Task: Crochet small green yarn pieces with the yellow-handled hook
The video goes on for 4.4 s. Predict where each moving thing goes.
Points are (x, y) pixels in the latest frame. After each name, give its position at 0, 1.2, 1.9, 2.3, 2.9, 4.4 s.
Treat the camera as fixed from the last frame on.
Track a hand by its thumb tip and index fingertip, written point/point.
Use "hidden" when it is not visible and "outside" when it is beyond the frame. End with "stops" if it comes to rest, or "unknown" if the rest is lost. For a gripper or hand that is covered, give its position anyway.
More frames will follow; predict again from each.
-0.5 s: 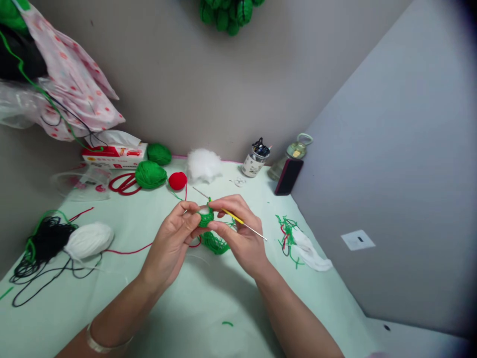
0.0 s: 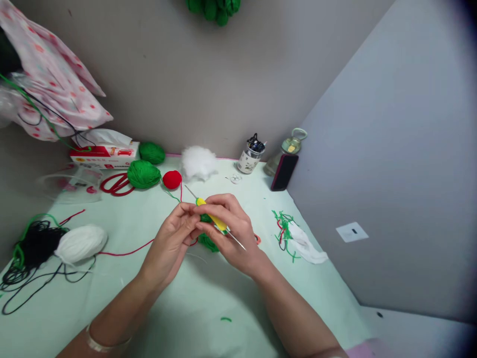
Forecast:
yellow-handled crochet hook: (212, 215) (225, 214) (229, 226) (223, 225) (229, 217) (248, 216)
small green stuffed crochet piece: (206, 219) (218, 232) (208, 239) (198, 235) (208, 213) (204, 219)
left hand: (204, 212)/(198, 215) (189, 221)/(186, 247) (132, 194)/(116, 203) (86, 238)/(157, 242) (208, 222)/(209, 193) (209, 227)/(200, 183)
right hand: (198, 225)/(189, 210) (223, 227)/(218, 219) (211, 246)/(217, 234) (201, 236)/(207, 229) (212, 213)/(209, 214) (230, 215)/(228, 212)

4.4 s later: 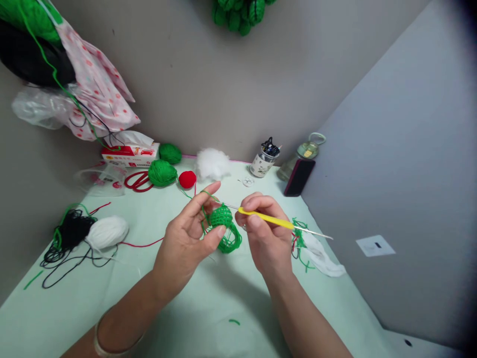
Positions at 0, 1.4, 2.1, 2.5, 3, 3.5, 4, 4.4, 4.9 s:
yellow-handled crochet hook: (265, 218) (273, 205) (282, 209) (289, 227) (283, 230) (285, 211) (285, 219) (256, 276) (285, 227)
small green stuffed crochet piece: (221, 218) (221, 223) (222, 227) (223, 229) (222, 219) (222, 224) (224, 226) (225, 226) (218, 225)
left hand: (225, 225)/(218, 184) (225, 231)/(224, 185) (222, 235)/(233, 195) (225, 234)/(232, 196) (227, 225)/(219, 187) (226, 229)/(230, 193) (231, 233)/(223, 191) (231, 232)/(223, 194) (221, 228)/(221, 191)
right hand: (248, 215)/(244, 212) (253, 206)/(243, 206) (254, 214)/(243, 216) (251, 226)/(240, 230) (247, 223)/(236, 221) (257, 216)/(245, 220) (252, 220)/(241, 225) (234, 239)/(225, 238) (249, 221)/(239, 220)

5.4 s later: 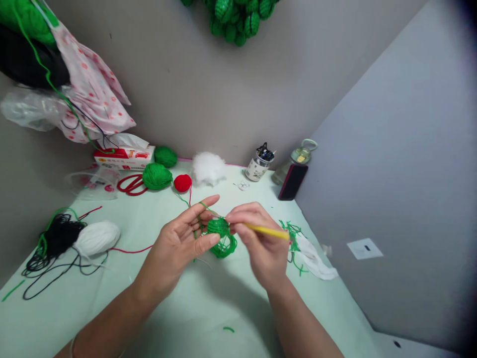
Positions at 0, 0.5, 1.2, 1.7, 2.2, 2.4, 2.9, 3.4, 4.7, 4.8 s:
yellow-handled crochet hook: (265, 231) (276, 220) (266, 215) (268, 211) (271, 260) (241, 279) (276, 244) (264, 215) (262, 218) (257, 215)
small green stuffed crochet piece: (218, 228) (213, 229) (219, 234) (215, 239) (214, 231) (215, 228) (212, 231) (209, 233) (218, 234) (218, 233)
left hand: (220, 233)/(217, 197) (210, 226)/(223, 206) (226, 240)/(226, 207) (224, 245)/(228, 211) (224, 232)/(220, 204) (216, 226)/(215, 199) (216, 234)/(220, 201) (212, 233)/(219, 202) (224, 240)/(220, 202) (222, 239)/(221, 205)
right hand: (233, 225)/(222, 220) (257, 218)/(246, 216) (245, 219)/(235, 219) (251, 219)/(239, 225) (236, 241)/(219, 238) (223, 242)/(206, 246) (241, 235)/(233, 229) (249, 216)/(236, 221) (241, 219)/(233, 219) (240, 216)/(231, 217)

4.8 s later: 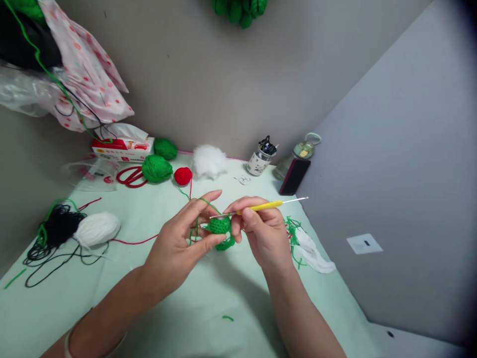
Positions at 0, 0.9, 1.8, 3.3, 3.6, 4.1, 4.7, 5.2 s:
yellow-handled crochet hook: (260, 208) (248, 206) (243, 210) (278, 207) (282, 214) (261, 258) (282, 238) (272, 211)
left hand: (224, 232)/(223, 198) (221, 221)/(224, 199) (222, 222)/(220, 196) (226, 235)/(207, 176) (225, 234)/(215, 179) (223, 224)/(209, 182) (220, 230)/(212, 182) (217, 233)/(218, 185)
right hand: (243, 208)/(234, 210) (234, 209)/(227, 215) (232, 212)/(227, 220) (260, 212)/(247, 215) (255, 217)/(243, 221) (234, 232)/(220, 233) (244, 230)/(235, 225) (257, 212)/(243, 210)

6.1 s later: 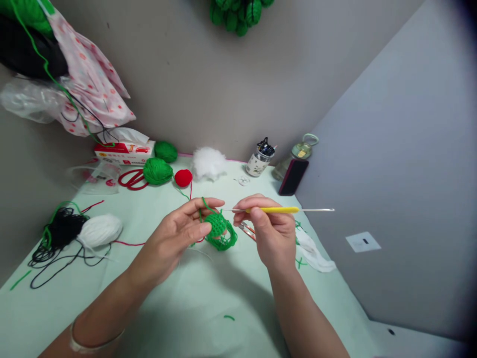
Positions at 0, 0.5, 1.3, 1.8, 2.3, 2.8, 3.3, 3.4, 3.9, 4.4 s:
yellow-handled crochet hook: (274, 210) (278, 212) (273, 218) (275, 220) (265, 217) (267, 210) (266, 225) (260, 239) (240, 273) (271, 226)
left hand: (212, 221)/(222, 204) (207, 213)/(219, 212) (214, 221)/(225, 210) (218, 227)/(226, 206) (225, 237)/(218, 185) (220, 233)/(223, 194) (214, 233)/(224, 202) (215, 231)/(224, 201) (218, 219)/(221, 195) (218, 224)/(221, 193)
right hand: (252, 209)/(239, 209) (255, 211)/(242, 211) (248, 216)/(235, 216) (246, 216)/(236, 212) (238, 217)/(228, 218) (245, 215)/(232, 223) (236, 228)/(222, 232) (229, 232)/(216, 233) (222, 240)/(204, 242) (242, 225)/(230, 222)

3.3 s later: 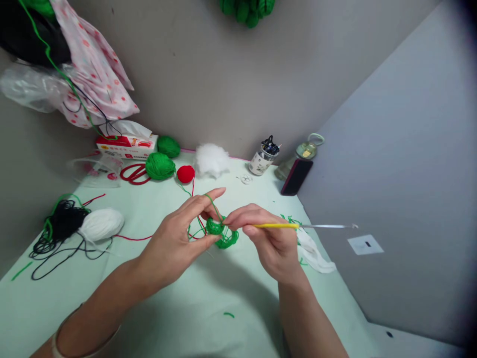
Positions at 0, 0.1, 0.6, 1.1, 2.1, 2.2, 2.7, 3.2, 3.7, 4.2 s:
yellow-handled crochet hook: (274, 226) (268, 239) (246, 273) (280, 227) (284, 214) (284, 212) (280, 213) (286, 219) (288, 219) (279, 219)
small green stuffed crochet piece: (215, 227) (214, 226) (226, 225) (221, 228) (208, 227) (210, 230) (214, 231) (213, 228) (213, 229) (217, 231)
left hand: (219, 232)/(230, 200) (220, 229)/(230, 199) (225, 217)/(227, 193) (225, 223)/(227, 191) (211, 228)/(226, 204) (213, 226)/(228, 203) (214, 218)/(232, 220) (211, 215)/(230, 221) (215, 214)/(231, 224) (218, 221)/(235, 217)
right hand: (243, 227)/(229, 232) (235, 231)/(222, 232) (227, 238)/(210, 240) (250, 225)/(237, 221) (261, 216)/(250, 219) (263, 215)/(253, 218) (258, 210)/(249, 211) (260, 217)/(250, 217) (261, 217)/(250, 217) (253, 219)/(242, 219)

